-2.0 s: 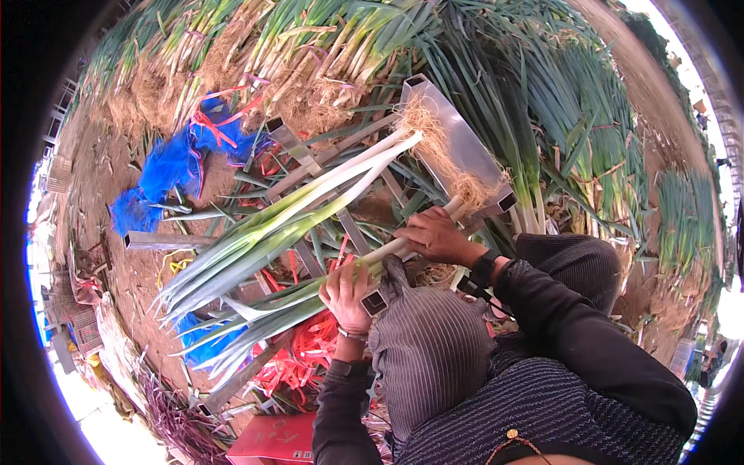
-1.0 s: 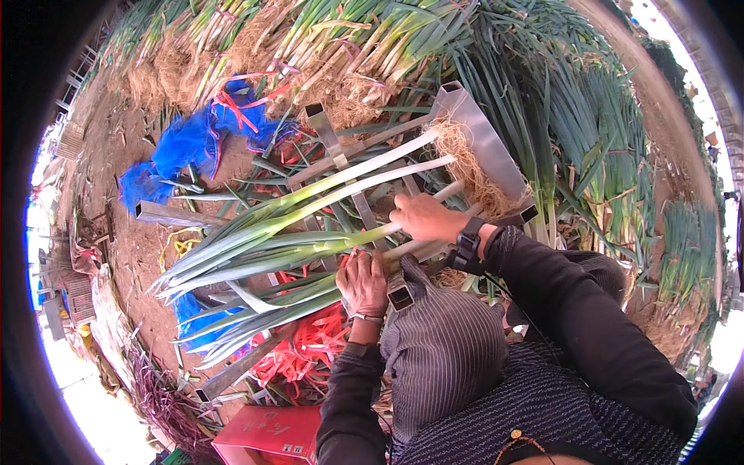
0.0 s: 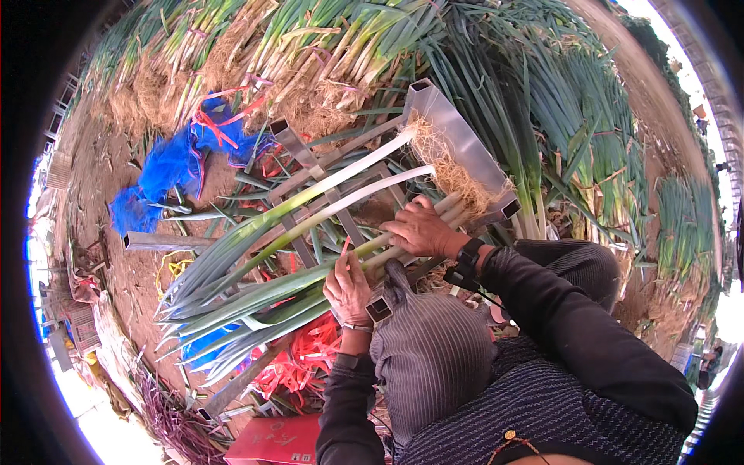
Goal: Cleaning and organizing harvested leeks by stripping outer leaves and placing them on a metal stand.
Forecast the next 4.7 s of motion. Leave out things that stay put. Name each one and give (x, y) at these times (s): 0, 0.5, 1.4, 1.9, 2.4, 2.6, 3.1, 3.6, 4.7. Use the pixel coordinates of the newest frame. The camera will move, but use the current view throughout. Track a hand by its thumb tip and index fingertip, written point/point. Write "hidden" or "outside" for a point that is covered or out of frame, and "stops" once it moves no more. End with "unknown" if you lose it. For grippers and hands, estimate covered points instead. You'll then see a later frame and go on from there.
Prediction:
slender leek with curved white stem: (306, 226) (306, 226) (307, 251) (311, 249) (310, 245) (310, 247) (301, 218) (402, 11) (479, 92)
long leek with straight white stem: (293, 202) (293, 202) (293, 202) (293, 202) (293, 202) (293, 202) (293, 202) (293, 202) (288, 224)
left hand: (361, 268)/(350, 251) (375, 257)/(361, 243) stops
right hand: (392, 240)/(386, 228) (394, 240)/(399, 232) (372, 222)/(362, 213) (372, 225)/(366, 214) (371, 222)/(371, 213) (361, 226)/(360, 215) (344, 203)/(347, 187) (517, 92)/(513, 79) (363, 207)/(360, 197)

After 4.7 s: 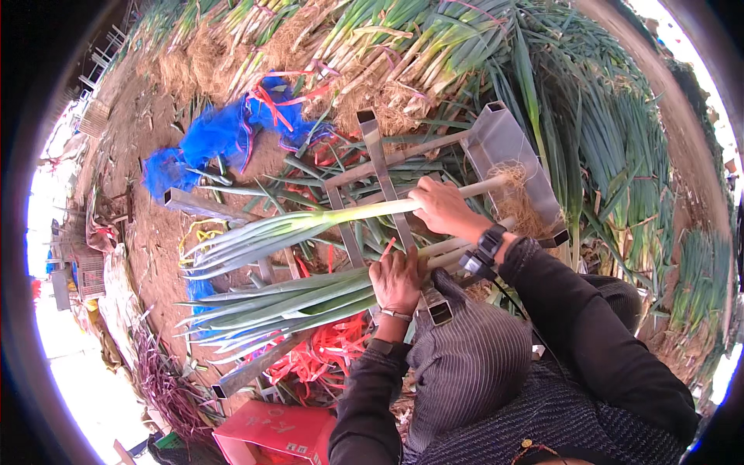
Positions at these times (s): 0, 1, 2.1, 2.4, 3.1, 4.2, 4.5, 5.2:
long leek with straight white stem: (344, 215) (366, 251) (383, 248) (375, 254) (391, 257) (396, 253) (398, 251) (402, 247)
left hand: (421, 263)/(411, 247) (418, 268)/(407, 252) (374, 283)/(386, 256) (381, 288)/(386, 262) (401, 257)/(384, 254) (411, 246)/(400, 228) (410, 249)/(404, 230) (420, 244)/(404, 235)
right hand: (417, 213)/(416, 203) (422, 244)/(423, 234) (420, 247)/(426, 238) (425, 253)/(430, 240) (427, 252)/(428, 229) (429, 248)/(427, 230) (450, 227)/(453, 214) (444, 222)/(463, 229)

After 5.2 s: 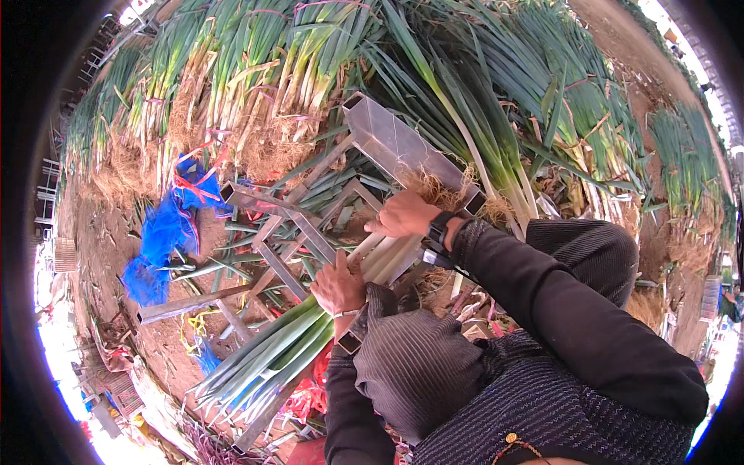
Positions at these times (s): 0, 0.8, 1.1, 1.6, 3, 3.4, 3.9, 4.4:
thick leek with long white stem: hidden hidden hidden hidden (509, 145) (468, 32) (243, 284) (303, 272)
right hand: (369, 227)/(393, 223) (368, 243)/(398, 232) (368, 234)/(388, 221) (375, 229)/(385, 221) (522, 185)/(522, 186) (490, 128)/(476, 116) (280, 265)/(262, 254) (346, 247)/(331, 243)

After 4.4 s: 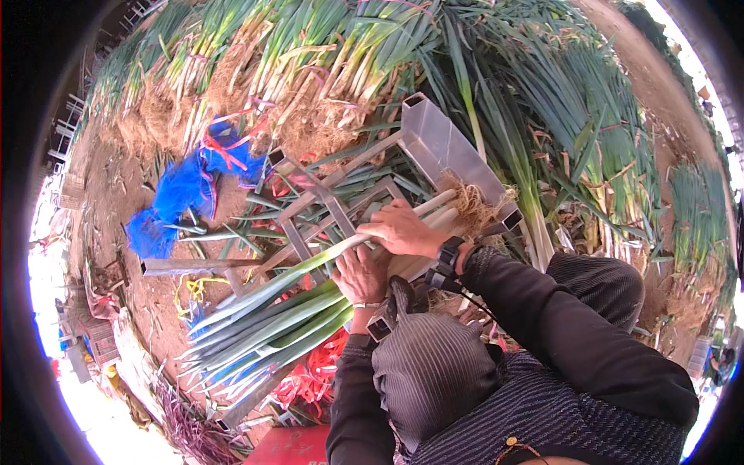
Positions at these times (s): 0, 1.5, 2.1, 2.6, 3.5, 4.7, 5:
thick leek with long white stem: (325, 256) (352, 253) (353, 252) (353, 250) hidden hidden hidden
thick leek with broad green leaves: hidden (533, 201) (529, 205) (528, 175) (371, 123) (343, 244) (348, 240)
left hand: (385, 255)/(359, 245) (385, 248)/(358, 230) (381, 250)/(355, 232) (377, 249)/(356, 232) (387, 249)/(361, 232) (389, 250)/(355, 226) (389, 260)/(359, 225)
right hand: (373, 240)/(360, 233) (472, 262)/(471, 258) (527, 230)/(533, 228) (533, 195)/(524, 202) (431, 223)/(399, 180) (386, 230)/(381, 213) (415, 215)/(412, 187)

